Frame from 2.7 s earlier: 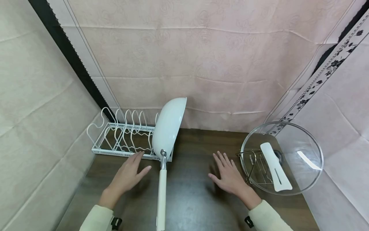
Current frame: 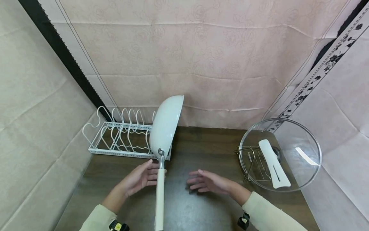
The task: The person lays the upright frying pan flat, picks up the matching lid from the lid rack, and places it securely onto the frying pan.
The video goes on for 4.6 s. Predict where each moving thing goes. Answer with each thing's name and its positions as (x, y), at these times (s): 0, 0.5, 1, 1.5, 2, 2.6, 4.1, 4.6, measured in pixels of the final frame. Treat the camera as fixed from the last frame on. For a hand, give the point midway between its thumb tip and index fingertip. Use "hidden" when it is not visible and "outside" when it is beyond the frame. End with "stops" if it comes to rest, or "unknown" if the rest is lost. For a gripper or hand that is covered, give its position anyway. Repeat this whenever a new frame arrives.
left hand: (156, 163) (159, 164) (162, 167) (166, 169) stops
right hand: (193, 172) (190, 175) (188, 178) (184, 181) (179, 185) (175, 189) (160, 204) (155, 206)

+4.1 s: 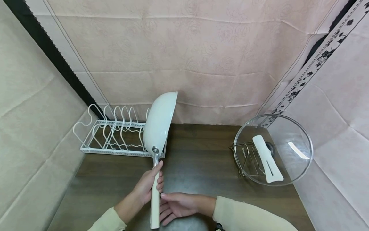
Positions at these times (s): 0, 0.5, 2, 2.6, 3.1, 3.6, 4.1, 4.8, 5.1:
right hand: (155, 202) (150, 205) (147, 204) (146, 203) (150, 202) stops

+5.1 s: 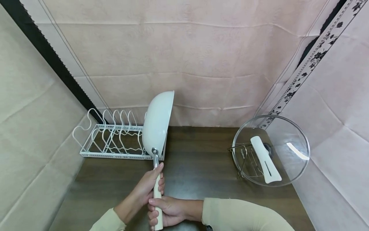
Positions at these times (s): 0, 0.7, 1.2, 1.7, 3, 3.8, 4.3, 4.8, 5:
white frying pan with dark interior: (157, 124) (157, 120) (156, 116) (156, 111) (172, 94) (188, 91) (193, 87) (191, 87) (189, 86)
right hand: (150, 204) (150, 204) (149, 204) (151, 203) (162, 195) (174, 191) (178, 189) stops

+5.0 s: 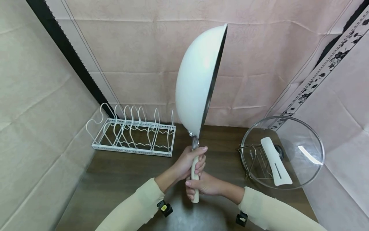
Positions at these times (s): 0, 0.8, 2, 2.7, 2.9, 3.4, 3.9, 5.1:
white frying pan with dark interior: (199, 84) (195, 86) (193, 98) (197, 105) (197, 107) (196, 111) (195, 112) (196, 116)
left hand: (201, 155) (201, 157) (200, 162) (200, 165) (199, 165) (198, 167) (198, 163) (198, 161)
right hand: (186, 186) (189, 192) (194, 196) (194, 200) (194, 202) (192, 206) (191, 201) (191, 200)

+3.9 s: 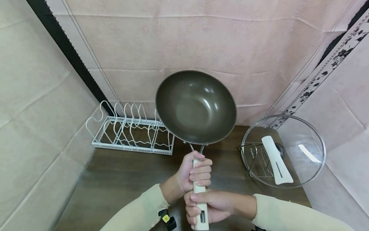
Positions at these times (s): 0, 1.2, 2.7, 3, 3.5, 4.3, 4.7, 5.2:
white frying pan with dark interior: (196, 110) (198, 115) (194, 115) (195, 116) (194, 115) (196, 116) (197, 117) (198, 118)
right hand: (192, 201) (192, 200) (190, 201) (194, 202) (205, 192) (228, 173) (238, 147) (245, 134)

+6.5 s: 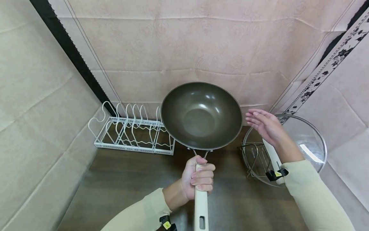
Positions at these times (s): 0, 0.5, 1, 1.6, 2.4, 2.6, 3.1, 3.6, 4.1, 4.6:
white frying pan with dark interior: (201, 119) (203, 119) (204, 120) (209, 120) (214, 122) (214, 124) (215, 127) (216, 129) (216, 131) (214, 133)
left hand: (201, 166) (202, 167) (203, 168) (204, 170) (201, 170) (200, 172) (199, 173) (197, 173) (194, 173) (188, 173)
right hand: (249, 113) (243, 116) (241, 118) (248, 119) (252, 125) (252, 128) (252, 133) (252, 137) (249, 142) (246, 147)

